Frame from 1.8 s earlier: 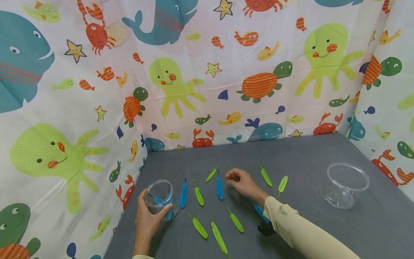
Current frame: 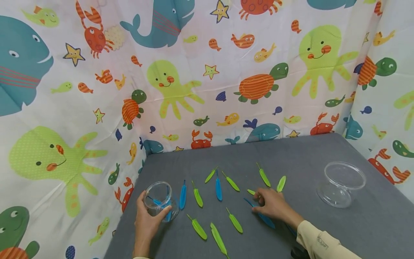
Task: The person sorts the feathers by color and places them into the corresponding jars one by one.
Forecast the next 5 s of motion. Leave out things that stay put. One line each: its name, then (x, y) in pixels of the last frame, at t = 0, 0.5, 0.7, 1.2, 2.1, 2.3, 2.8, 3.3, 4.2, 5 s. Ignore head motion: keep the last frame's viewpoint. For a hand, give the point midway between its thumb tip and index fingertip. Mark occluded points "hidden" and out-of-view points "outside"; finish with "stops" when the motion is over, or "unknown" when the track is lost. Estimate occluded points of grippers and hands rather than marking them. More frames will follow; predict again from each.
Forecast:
blue feather: (265, 217) (261, 212) (260, 211) (256, 206) (246, 195) (239, 190) (221, 180) (201, 173) (175, 174) (162, 178)
right hand: (253, 204) (256, 209) (255, 209) (253, 207) (240, 190) (235, 187) (220, 178) (200, 172) (174, 174) (161, 178)

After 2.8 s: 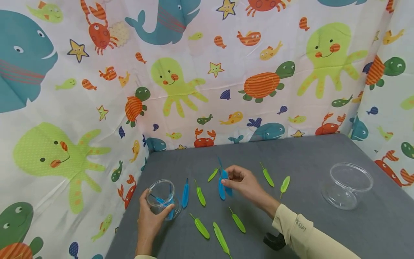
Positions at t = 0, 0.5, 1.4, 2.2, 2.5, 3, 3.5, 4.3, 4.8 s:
blue feather: (226, 181) (206, 173) (179, 173) (166, 177) (166, 187) (164, 203) hidden hidden hidden
right hand: (224, 178) (204, 171) (178, 173) (165, 176) (163, 179) (175, 177) (192, 174) (222, 178) (239, 180)

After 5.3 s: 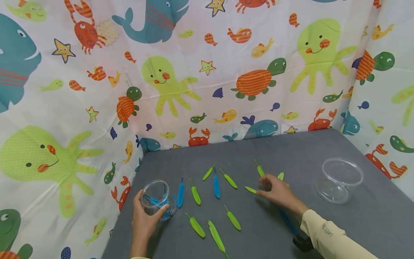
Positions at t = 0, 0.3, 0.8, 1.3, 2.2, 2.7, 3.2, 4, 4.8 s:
dark blue feather: (287, 221) (287, 221) (287, 221) (285, 216) (283, 217) (278, 212) (271, 205) (242, 190) (202, 179)
right hand: (258, 186) (265, 191) (278, 204) (280, 214) (279, 219) (274, 212) (262, 200) (237, 187) (197, 175)

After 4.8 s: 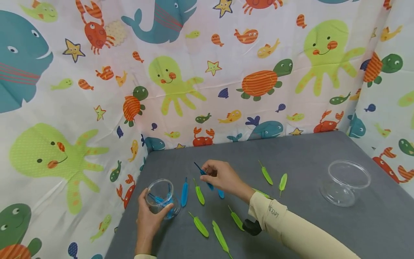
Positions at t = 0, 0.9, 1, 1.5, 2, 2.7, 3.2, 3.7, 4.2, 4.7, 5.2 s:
dark blue feather: (207, 179) (183, 177) (181, 175) (168, 176) (165, 179) (166, 197) (166, 197) (166, 197) (166, 197) (166, 197) hidden
right hand: (203, 175) (181, 173) (179, 172) (166, 171) (161, 172) (165, 172) (184, 168) (197, 166) (206, 166) (214, 170) (219, 173)

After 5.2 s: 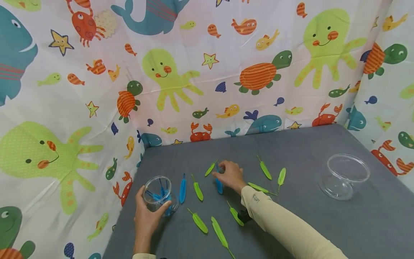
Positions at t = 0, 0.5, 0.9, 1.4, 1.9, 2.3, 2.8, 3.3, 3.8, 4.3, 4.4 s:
blue feather: (219, 184) (219, 182) (218, 181) (217, 178) (215, 178) (209, 170) (197, 167) (185, 168) (173, 169) (163, 171) (161, 172)
right hand: (218, 169) (218, 174) (218, 177) (218, 180) (217, 181) (209, 173) (197, 169) (185, 168) (171, 169) (162, 170) (161, 171)

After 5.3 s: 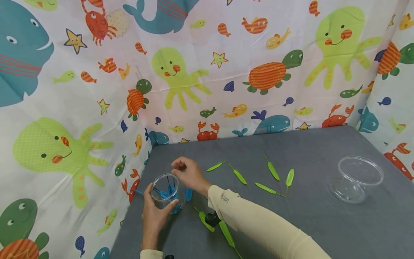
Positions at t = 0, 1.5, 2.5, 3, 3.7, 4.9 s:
blue feather: (189, 194) (188, 190) (190, 194) (191, 185) (186, 164) (166, 166)
right hand: (174, 168) (188, 176) (195, 184) (198, 183) (190, 170) (169, 168)

